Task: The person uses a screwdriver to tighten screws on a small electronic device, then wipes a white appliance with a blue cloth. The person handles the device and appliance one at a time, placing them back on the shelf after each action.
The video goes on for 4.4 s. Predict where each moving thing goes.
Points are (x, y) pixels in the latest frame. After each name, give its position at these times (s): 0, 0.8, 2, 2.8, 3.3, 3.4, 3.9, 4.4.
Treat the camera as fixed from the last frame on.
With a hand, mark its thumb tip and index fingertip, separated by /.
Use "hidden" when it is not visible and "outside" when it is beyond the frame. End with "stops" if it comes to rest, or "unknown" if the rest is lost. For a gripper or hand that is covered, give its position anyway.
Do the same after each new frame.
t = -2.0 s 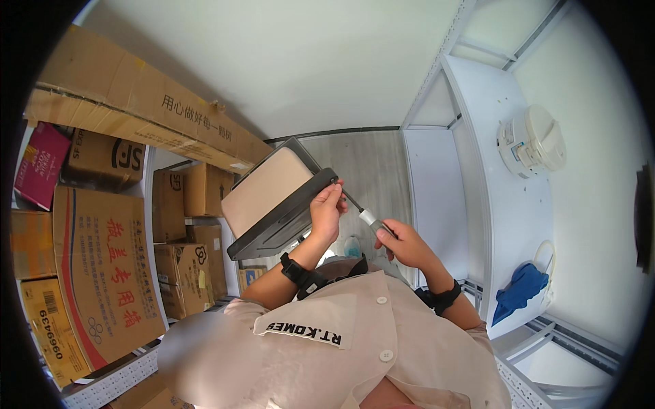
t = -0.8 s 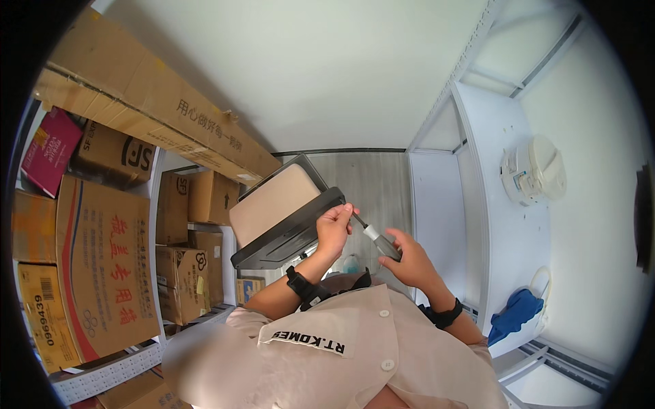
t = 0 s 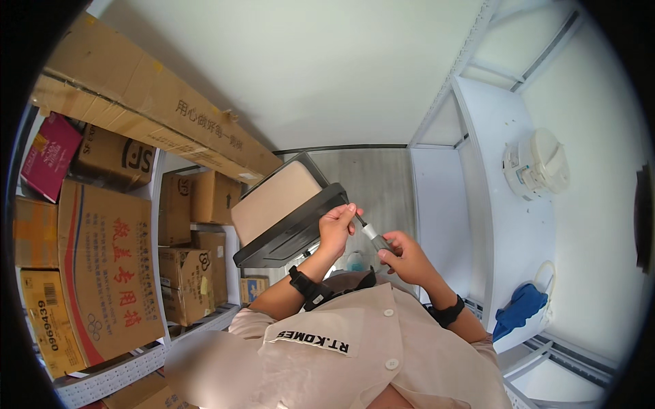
grey-handled screwdriver: (370, 231) (370, 233) (379, 242) (479, 271) (504, 275) (501, 271) (502, 270) (511, 278)
blue cloth: (521, 309) (521, 309) (521, 309) (521, 309) (521, 309) (521, 309) (521, 304) (528, 337)
left hand: (351, 205)/(356, 208) (352, 205)/(354, 212) (343, 204)/(353, 210) (459, 233)/(458, 237) (510, 265)/(506, 269) (512, 264)/(506, 268) (502, 274)/(513, 259) (507, 283)/(523, 270)
right hand: (382, 252)/(382, 240) (380, 249)/(383, 245) (386, 263)/(390, 252) (475, 285)/(481, 278) (501, 291)/(500, 290) (511, 297)/(517, 298) (510, 301)/(529, 308) (520, 336)/(528, 349)

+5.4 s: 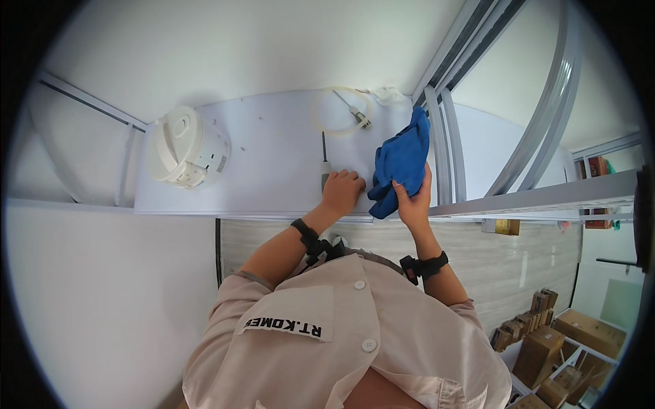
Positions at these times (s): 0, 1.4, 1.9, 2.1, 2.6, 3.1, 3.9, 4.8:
grey-handled screwdriver: (325, 167) (321, 181) (279, 252) (298, 312) (343, 361) (366, 360) (414, 334) (419, 328)
blue cloth: (400, 164) (373, 165) stops
left hand: (359, 189)/(361, 188) (324, 212)/(325, 208) (269, 298)/(281, 299) (278, 340)/(290, 334) (318, 392)/(322, 384) (342, 390)/(346, 383) (386, 375)/(386, 362) (395, 370)/(397, 358)
right hand: (396, 181)/(421, 159) (323, 188)/(322, 192) (280, 265)/(286, 270) (305, 321)/(310, 319) (351, 368)/(354, 363) (375, 367)/(376, 361) (429, 342)/(420, 335) (435, 336)/(428, 330)

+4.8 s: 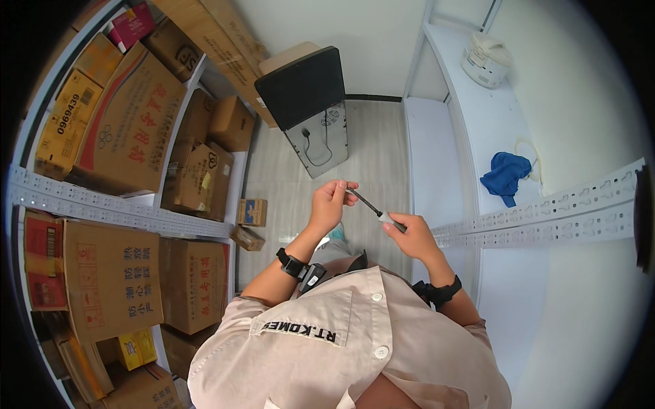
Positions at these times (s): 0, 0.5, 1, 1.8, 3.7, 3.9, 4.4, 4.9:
grey-handled screwdriver: (384, 217) (365, 201) (317, 166) (302, 160) (299, 154) stops
left hand: (343, 181)/(353, 187) (324, 170)/(335, 179) (294, 142)/(302, 148) (290, 140)/(293, 143) stops
right hand: (386, 226)/(389, 222) (367, 207)/(371, 201) (318, 176)/(321, 171) (302, 170)/(307, 164) (301, 159)/(308, 159) (304, 159)/(309, 160) stops

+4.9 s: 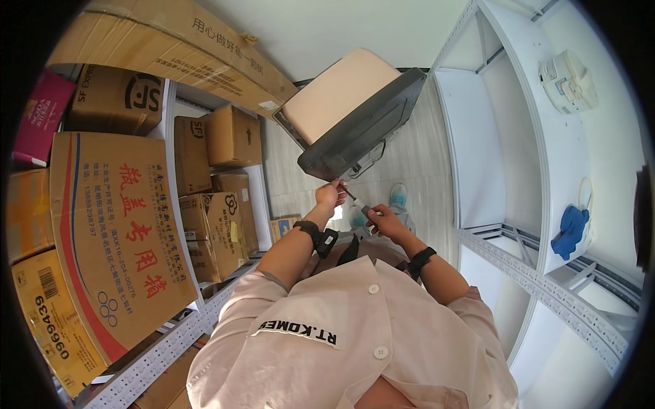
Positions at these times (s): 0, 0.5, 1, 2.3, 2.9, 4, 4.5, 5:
grey-handled screwdriver: (359, 203) (365, 208) (387, 212) (385, 208) (392, 185) (398, 196) (425, 218) (463, 246)
left hand: (336, 178)/(343, 184) (335, 180)/(342, 184) (336, 180)/(341, 182) (348, 186)/(351, 189) (385, 201)/(385, 204) (380, 187)/(381, 188) (393, 189)/(395, 188) (433, 217)/(434, 218)
right hand: (368, 211)/(369, 213) (373, 215)/(374, 215) (396, 222)/(396, 223) (395, 217)/(397, 216) (385, 203)/(389, 196) (396, 214)/(401, 206) (424, 236)/(428, 228) (465, 261)/(467, 250)

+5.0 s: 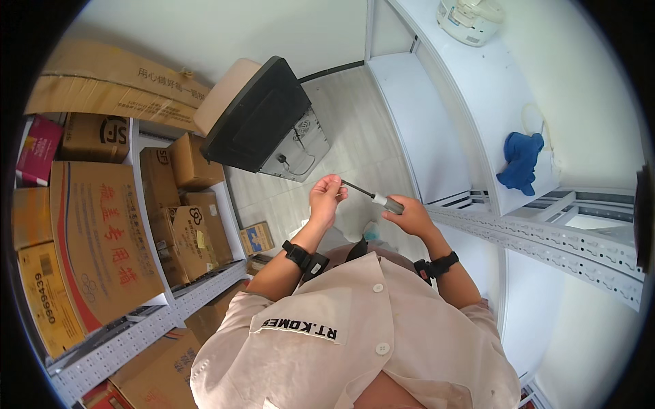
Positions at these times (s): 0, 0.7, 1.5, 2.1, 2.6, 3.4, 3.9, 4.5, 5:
grey-handled screwdriver: (379, 199) (360, 192) (314, 163) (314, 161) (313, 160) (312, 159) (311, 158) (329, 151) (379, 111)
left hand: (336, 177)/(339, 178) (320, 172)/(323, 173) (292, 147)/(292, 147) (292, 145)/(293, 146) (291, 146)/(292, 148) (290, 147)/(295, 147) (289, 143)/(293, 146) (298, 149)/(301, 153) (351, 95)/(357, 97)
right hand: (385, 214)/(388, 204) (375, 210)/(375, 197) (323, 176)/(324, 169) (323, 172)/(325, 164) (323, 169)/(324, 165) (321, 159)/(322, 169) (318, 158)/(318, 167) (337, 153)/(337, 158) (391, 123)/(391, 116)

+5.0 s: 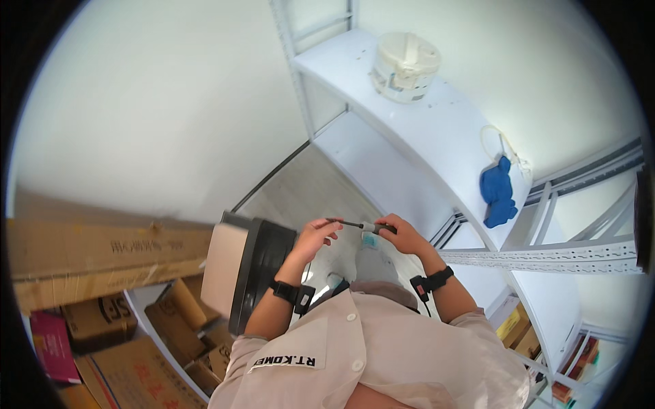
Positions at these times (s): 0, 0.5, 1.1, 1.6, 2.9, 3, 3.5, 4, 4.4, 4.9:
grey-handled screwdriver: (367, 227) (436, 169) (456, 158) (473, 156) (480, 159) stops
blue cloth: (498, 192) (498, 192) (498, 192) (498, 192) (507, 189) (522, 184) (526, 140) (433, 102) (426, 120) (432, 108)
left hand: (337, 225)/(341, 221) (414, 153)/(413, 154) (437, 146)/(431, 153) (430, 123)/(426, 115) (459, 133)/(462, 132) (466, 133)/(469, 131) (469, 88)/(472, 86) (396, 46)/(399, 38) (395, 50)/(401, 42) (396, 51)/(405, 43)
right hand: (382, 232)/(378, 223) (444, 183)/(445, 173) (462, 173)/(465, 165) (469, 168)/(474, 173) (513, 190)/(519, 190) (527, 188)/(530, 189) (532, 155)/(537, 152) (447, 99)/(437, 98) (427, 118)/(423, 117) (443, 104)/(436, 101)

